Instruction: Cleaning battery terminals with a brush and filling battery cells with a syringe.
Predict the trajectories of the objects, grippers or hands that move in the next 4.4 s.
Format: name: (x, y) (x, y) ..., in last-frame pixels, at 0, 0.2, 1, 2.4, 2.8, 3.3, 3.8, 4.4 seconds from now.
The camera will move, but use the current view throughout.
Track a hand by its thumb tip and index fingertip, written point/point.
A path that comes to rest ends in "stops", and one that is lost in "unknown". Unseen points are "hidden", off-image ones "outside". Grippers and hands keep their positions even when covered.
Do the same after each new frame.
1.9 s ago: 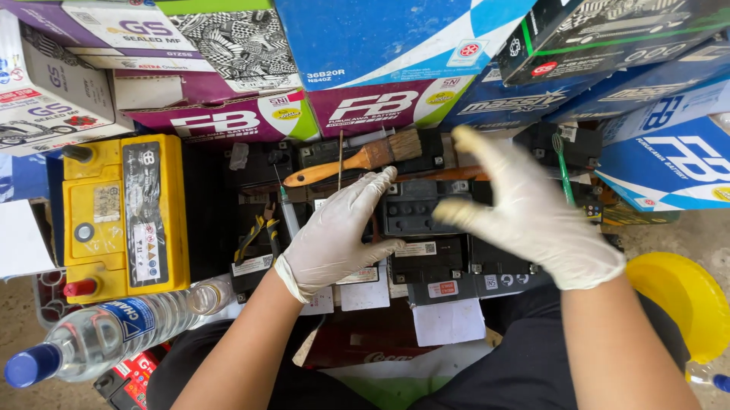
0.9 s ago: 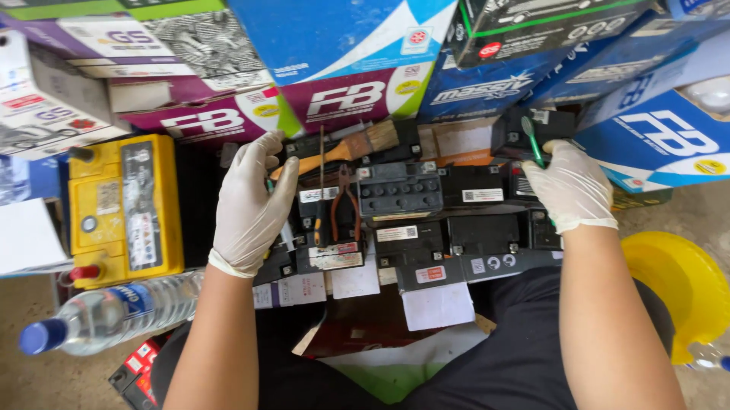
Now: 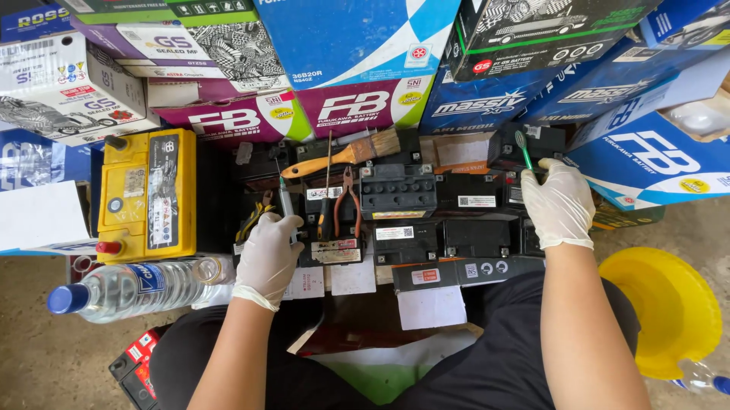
clear plastic syringe: (285, 202) (285, 201) (699, 304) (658, 317) (655, 320) (640, 310) (647, 310) outside
left hand: (299, 246)/(297, 221) (298, 242)/(299, 224) (685, 380)/(711, 361) (641, 326)/(631, 316) (640, 324)/(640, 308) (643, 316)/(630, 304) (653, 316)/(632, 305) outside
right hand: (528, 170)/(540, 163) (544, 162)/(558, 149) (645, 344)/(675, 327) (622, 332)/(633, 315) (614, 328)/(622, 315) (598, 318)/(600, 309) (611, 318)/(617, 305) (699, 345)/(726, 328)

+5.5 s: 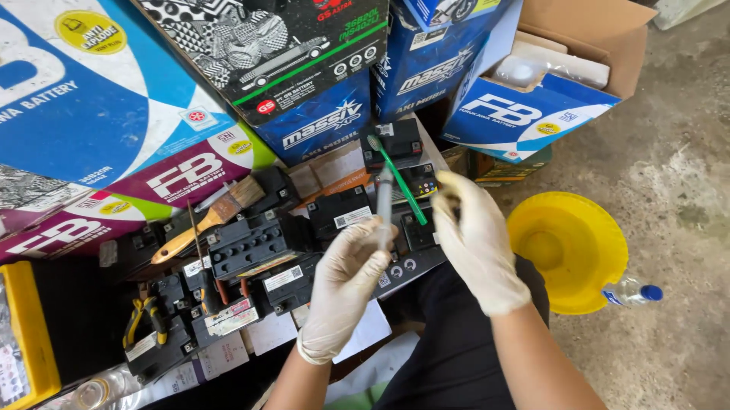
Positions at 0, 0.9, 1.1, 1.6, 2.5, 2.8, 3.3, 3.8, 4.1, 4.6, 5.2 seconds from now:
clear plastic syringe: (384, 205) (462, 179) (487, 171) (489, 170) (486, 172) (484, 174) (484, 172) (482, 171) (483, 169) (483, 167) (477, 163)
green toothbrush: (399, 182) (507, 141) (514, 145) (514, 150) (508, 150) (506, 150) stops
left hand: (388, 258)/(379, 222) (459, 222)/(456, 188) (483, 209)/(478, 177) (486, 207)/(483, 178) (488, 206)/(483, 178) (489, 208)/(482, 180) (491, 208)/(483, 181) (490, 207)/(482, 181) (490, 205)/(483, 178) (489, 203)/(483, 180) (481, 196)/(475, 178)
right hand: (440, 201)/(438, 174) (514, 159)/(514, 148) (523, 164)/(516, 152) (527, 165)/(514, 156) (519, 165)/(509, 151) (519, 166)/(510, 151) (517, 165)/(508, 150) (516, 166)/(506, 151) (518, 166)/(508, 152) (517, 167)/(507, 154) (516, 168)/(506, 159)

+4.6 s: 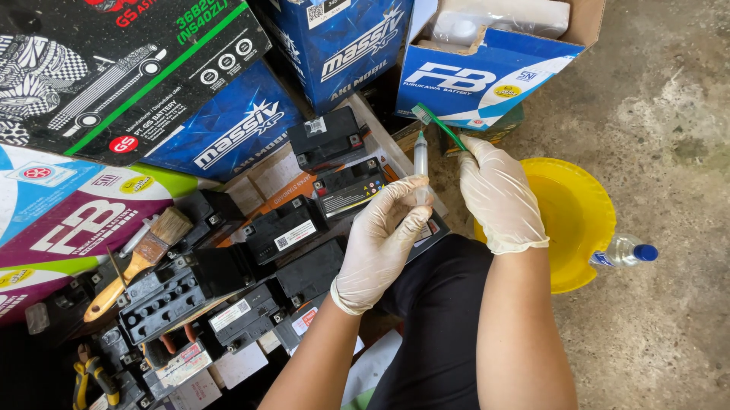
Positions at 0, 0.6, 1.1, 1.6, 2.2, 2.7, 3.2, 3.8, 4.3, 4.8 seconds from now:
clear plastic syringe: (421, 166) (415, 161) (419, 165) (417, 163) (362, 205) (300, 234) (307, 235) (331, 192) stops
green toothbrush: (453, 137) (453, 139) (456, 138) (453, 141) (409, 138) (345, 177) (342, 174) (366, 152) (353, 154) (267, 205)
left hand: (433, 210)/(425, 180) (424, 201)/(416, 179) (426, 205)/(419, 182) (423, 200)/(418, 180) (372, 251)/(369, 235) (315, 286)/(308, 261) (319, 288)/(313, 264) (354, 234)/(347, 215) (356, 239)/(339, 205) (181, 382)/(98, 373)
right hand: (468, 154)/(458, 137) (468, 156)/(458, 143) (471, 155)/(461, 142) (467, 156)/(456, 145) (421, 156)/(412, 149) (360, 188)/(357, 159) (353, 184)/(352, 169) (370, 164)/(370, 150) (361, 173)/(358, 159) (285, 226)/(280, 197)

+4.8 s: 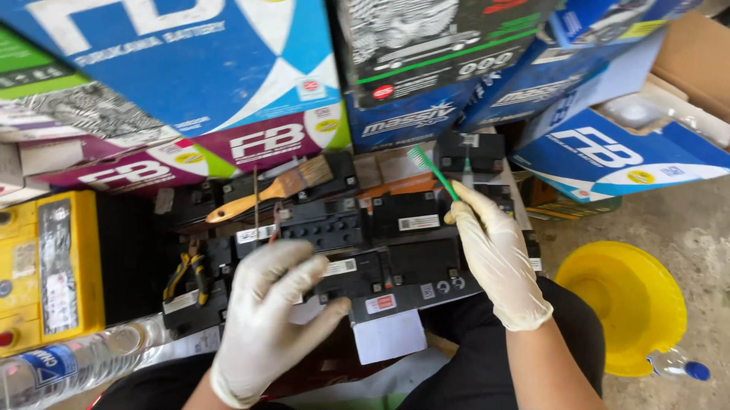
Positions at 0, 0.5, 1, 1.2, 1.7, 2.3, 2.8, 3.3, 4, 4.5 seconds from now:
green toothbrush: (445, 184) (328, 226) (322, 229) (331, 225) (320, 238) (349, 234) (322, 237) (315, 244) (347, 238) (339, 242)
left hand: (345, 297)/(321, 257) (313, 262)/(284, 189) (311, 267)/(275, 183) stops
right hand: (462, 207)/(452, 183) (351, 257)/(334, 222) (344, 260)/(328, 227) (351, 255)/(336, 224) (345, 268)/(325, 237) (366, 270)/(355, 236) (343, 273)/(328, 238) (341, 279)/(322, 245) (367, 270)/(356, 236) (357, 273)/(349, 239)

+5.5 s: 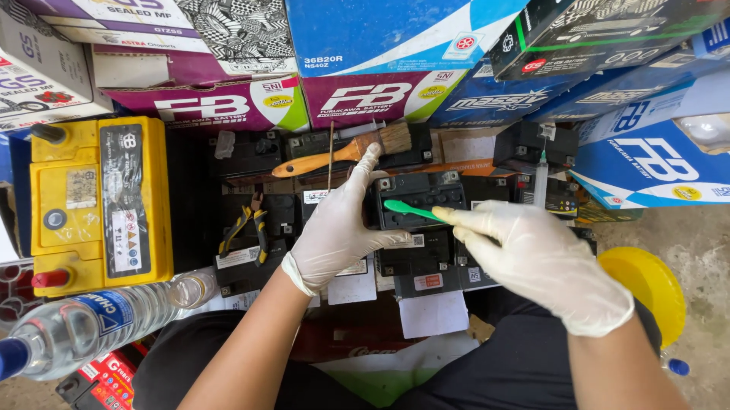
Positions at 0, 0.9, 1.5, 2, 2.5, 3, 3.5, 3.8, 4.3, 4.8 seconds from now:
green toothbrush: (429, 214) (436, 210) (438, 207) (448, 217) (452, 220) (437, 222) (430, 225) (437, 222) (430, 223) (448, 223)
right hand: (459, 233)/(433, 209) (468, 217)/(440, 203) (474, 215)/(440, 200) (479, 223)/(449, 210) (488, 230)/(457, 214) (467, 236)/(439, 217) (461, 237)/(430, 218) (466, 237)/(440, 216) (467, 235)/(430, 219) (478, 234)/(449, 216)

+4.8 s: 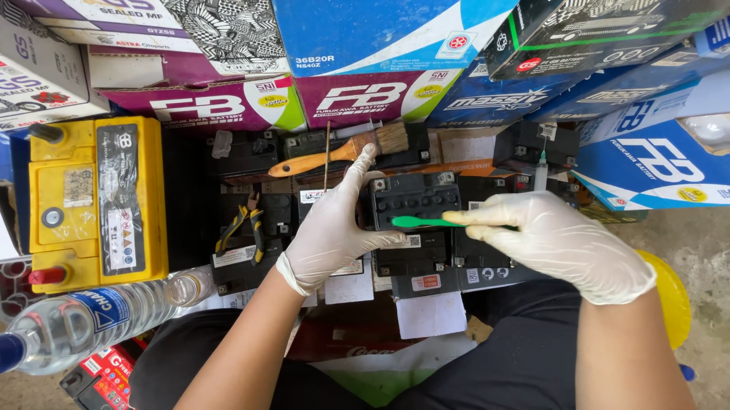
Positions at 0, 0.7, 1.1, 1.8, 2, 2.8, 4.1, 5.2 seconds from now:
green toothbrush: (441, 223) (473, 217) (462, 220) (429, 222) (468, 206) (445, 202) (427, 219) (475, 210)
right hand: (471, 234)/(443, 216) (507, 229)/(480, 213) (493, 234)/(466, 212) (459, 234)/(430, 213) (500, 224)/(477, 202) (475, 216)/(450, 196) (450, 234)/(426, 214) (503, 212)/(473, 208)

